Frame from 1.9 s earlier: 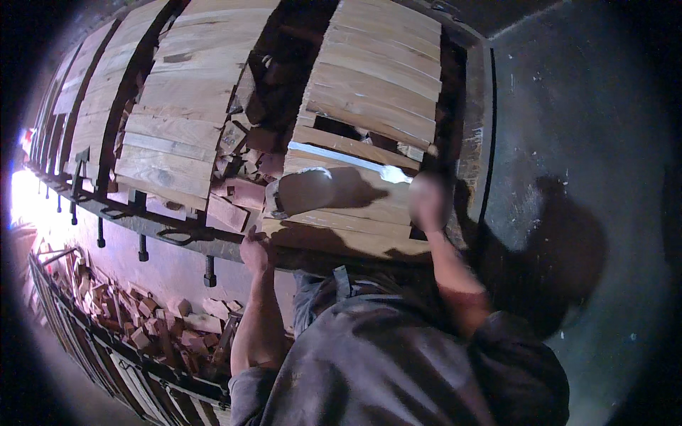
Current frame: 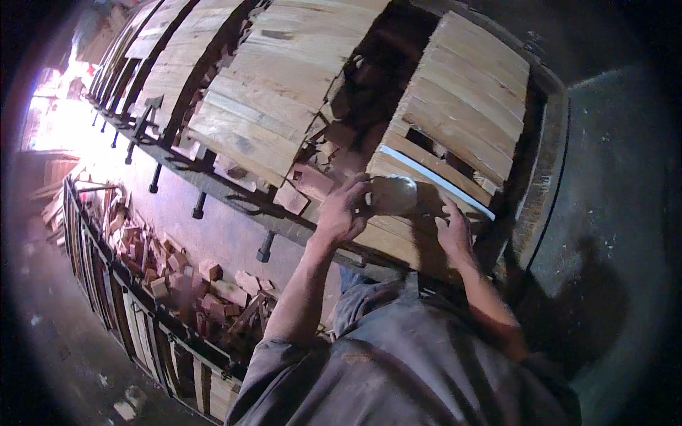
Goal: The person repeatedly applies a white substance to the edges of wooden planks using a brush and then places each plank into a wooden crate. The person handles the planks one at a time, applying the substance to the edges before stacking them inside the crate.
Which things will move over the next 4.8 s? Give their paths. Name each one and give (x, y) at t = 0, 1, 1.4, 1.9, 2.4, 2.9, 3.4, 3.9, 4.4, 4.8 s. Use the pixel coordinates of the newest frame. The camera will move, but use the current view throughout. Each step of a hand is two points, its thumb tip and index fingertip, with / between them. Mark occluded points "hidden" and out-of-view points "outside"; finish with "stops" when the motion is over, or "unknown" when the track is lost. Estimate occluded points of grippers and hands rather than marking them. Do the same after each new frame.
glue container with handle: (386, 196) (256, 121) stops
pale narrow wooden plank: (437, 184) (438, 183) (439, 181) (452, 162) stops
tan narrow wooden plank: (440, 167) (440, 167) (440, 167) (440, 167) (440, 167) (440, 167) (440, 167) (438, 179) (425, 208) (419, 207)
left hand: (364, 209)/(370, 185) (215, 130)/(217, 131) (326, 156)/(318, 147) (394, 126)/(375, 112) (388, 131)/(368, 117) (384, 136)/(368, 117) (378, 128)/(371, 119) (379, 148)/(371, 137) (365, 175)/(365, 171) (291, 206)/(285, 195)
right hand: (438, 220)/(446, 199) (488, 220)/(488, 213) (495, 214)/(495, 209) (492, 206)/(498, 203) (491, 208)/(493, 205) (491, 206)/(492, 201) (484, 214)/(486, 209) (491, 205)/(490, 207) (474, 238)/(482, 236) (489, 237)/(496, 234)

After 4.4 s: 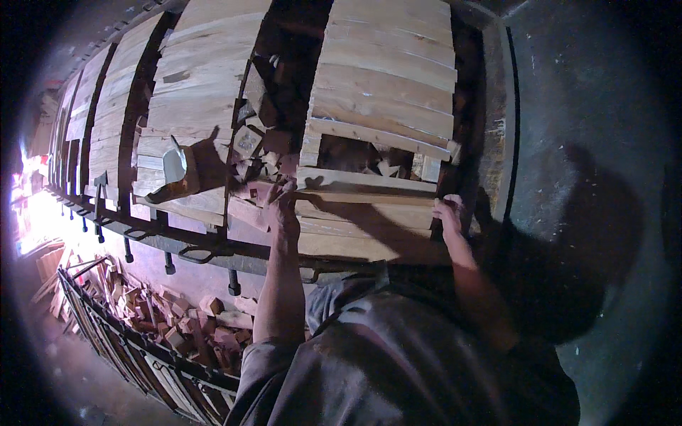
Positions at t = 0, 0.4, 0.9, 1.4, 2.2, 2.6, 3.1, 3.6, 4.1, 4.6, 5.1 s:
glue brush: (176, 145) (176, 145) (176, 145) (176, 145) (182, 158) (181, 172) (170, 172) (184, 162) (312, 182) (330, 195) (392, 199)
left hand: (287, 192)/(288, 186) (233, 246)/(225, 236) (225, 263)/(219, 269) (242, 257)/(236, 263) (239, 260)/(231, 267) (236, 261)/(230, 267) (236, 261)/(229, 267) (237, 261)/(230, 267) stops
right hand: (434, 207)/(442, 202) (448, 204)/(455, 197) (398, 192)/(398, 182) (267, 177)/(262, 170) (187, 148)/(184, 150) (182, 171)/(176, 170) (167, 170)/(166, 167) (190, 143)/(191, 141) (336, 171)/(338, 173) (350, 190)/(354, 186) (409, 198)/(413, 194)

